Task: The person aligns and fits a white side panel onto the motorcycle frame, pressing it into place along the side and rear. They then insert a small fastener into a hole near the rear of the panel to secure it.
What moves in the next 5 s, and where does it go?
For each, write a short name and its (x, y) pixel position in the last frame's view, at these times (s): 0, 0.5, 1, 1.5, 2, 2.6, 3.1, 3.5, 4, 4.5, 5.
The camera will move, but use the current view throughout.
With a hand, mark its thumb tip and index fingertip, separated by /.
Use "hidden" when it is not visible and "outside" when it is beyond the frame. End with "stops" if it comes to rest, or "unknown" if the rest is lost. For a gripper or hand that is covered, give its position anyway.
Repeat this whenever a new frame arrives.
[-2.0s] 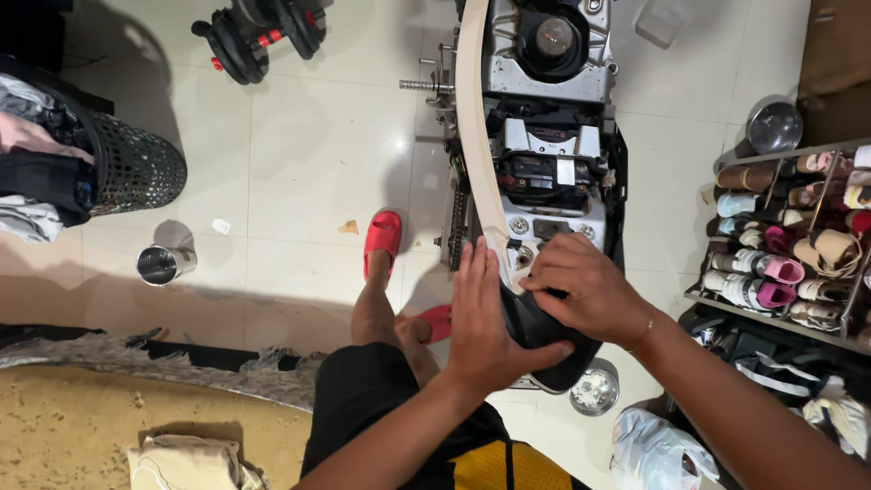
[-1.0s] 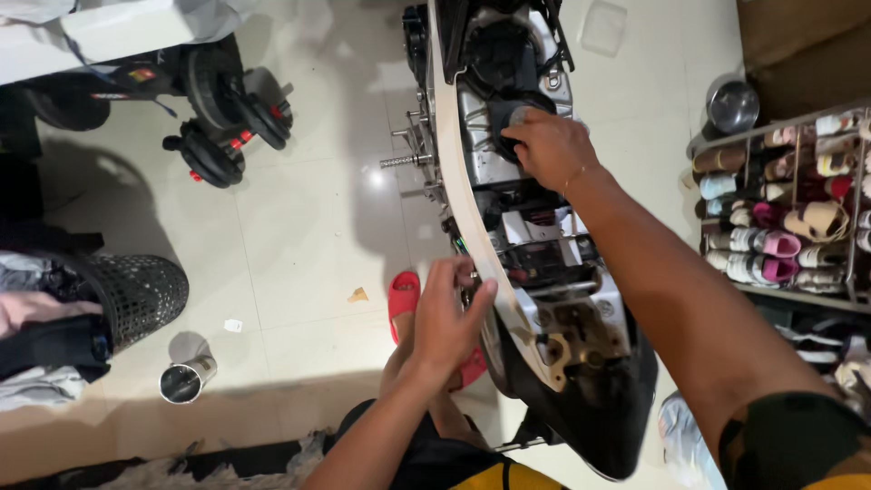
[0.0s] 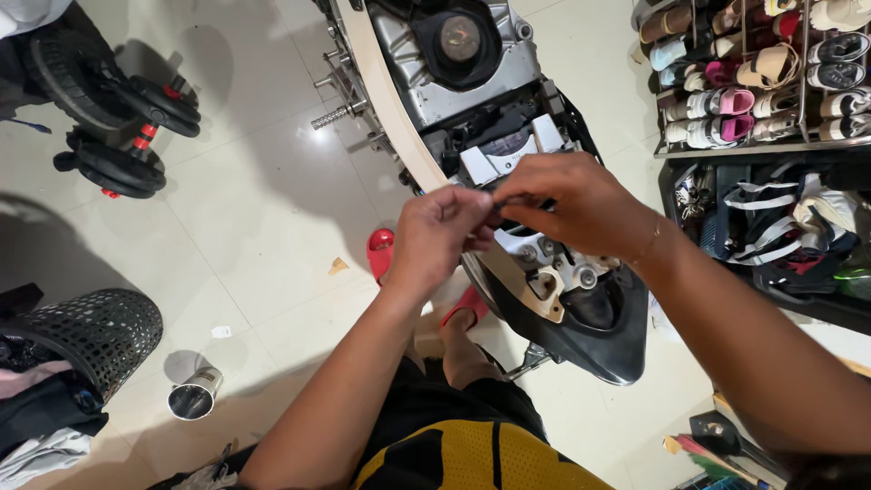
white motorcycle side panel: (403, 139) (403, 139) (359, 155) (367, 151) (366, 138) (367, 137) (367, 133) (368, 137) stops
small fastener: (493, 206) (499, 250) (466, 247) (471, 259) hidden hidden hidden hidden hidden (473, 262) (469, 262)
left hand: (481, 199)/(491, 207) (487, 249)/(498, 254) (570, 376)/(456, 272) (571, 367)/(472, 277) (572, 372)/(475, 275) (574, 370)/(474, 273) (573, 363)/(454, 267) (572, 367)/(454, 263) (569, 367)/(451, 266) (568, 363)/(446, 262) (569, 362)/(445, 263)
right hand: (504, 212)/(493, 198) (514, 247)/(503, 243) (477, 247)/(477, 241) (481, 255)/(490, 248) (478, 265)/(484, 252) (481, 268)/(483, 258) (484, 265)/(483, 261) (480, 265)/(493, 259) (494, 270)/(479, 263) (505, 272)/(472, 257) (504, 273)/(471, 259)

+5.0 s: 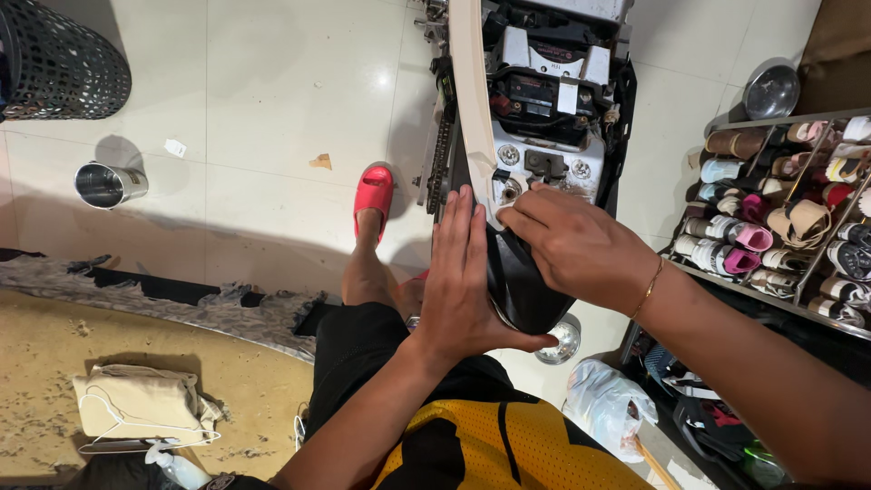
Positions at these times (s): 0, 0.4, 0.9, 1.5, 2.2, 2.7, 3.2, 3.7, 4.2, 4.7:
white motorcycle side panel: (467, 49) (463, 53) (465, 63) (465, 64) (474, 60) (474, 60) (455, 62) (448, 87) (471, 80) (475, 88)
left hand: (555, 342)/(477, 209) (551, 341)/(484, 211) (553, 342)/(486, 216) (549, 343)/(486, 216) (542, 354)/(500, 216) (501, 277)/(487, 208) (462, 197)/(430, 154) (544, 320)/(523, 215) (543, 322)/(511, 214) (525, 315)/(485, 223)
right hand: (528, 239)/(502, 215) (522, 243)/(499, 216) (515, 231)/(505, 216) (516, 236)/(503, 219) (560, 216)/(556, 187) (527, 301)/(557, 249) (487, 303)/(520, 252) (548, 282)/(587, 238) (551, 275)/(582, 234) (551, 280)/(581, 245)

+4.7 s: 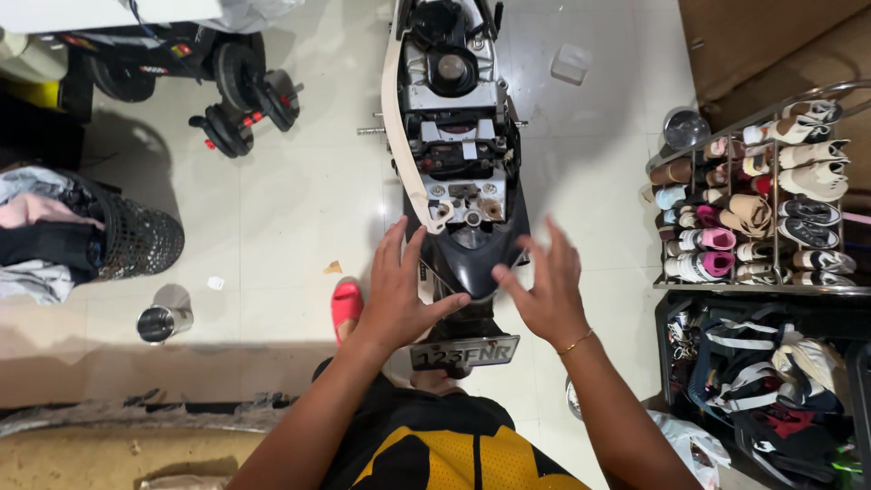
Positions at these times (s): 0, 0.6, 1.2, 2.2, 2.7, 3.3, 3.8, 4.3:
white motorcycle side panel: (395, 133) (397, 98) (400, 68) (382, 51) (393, 28) (408, 75) (405, 77) (406, 54)
left hand: (467, 299)/(421, 226) (360, 276)/(336, 225) (243, 235)/(228, 201) (305, 90)/(296, 75) (396, 42)/(389, 64) (419, 56)/(416, 83) (413, 50)/(416, 82) (410, 35)/(402, 65)
right hand: (494, 277)/(516, 247) (430, 238)/(445, 190) (431, 149)/(434, 125) (404, 102)/(412, 116) (387, 60)/(401, 71) (374, 125)/(374, 140) (378, 136)/(380, 148) (380, 103)/(418, 93)

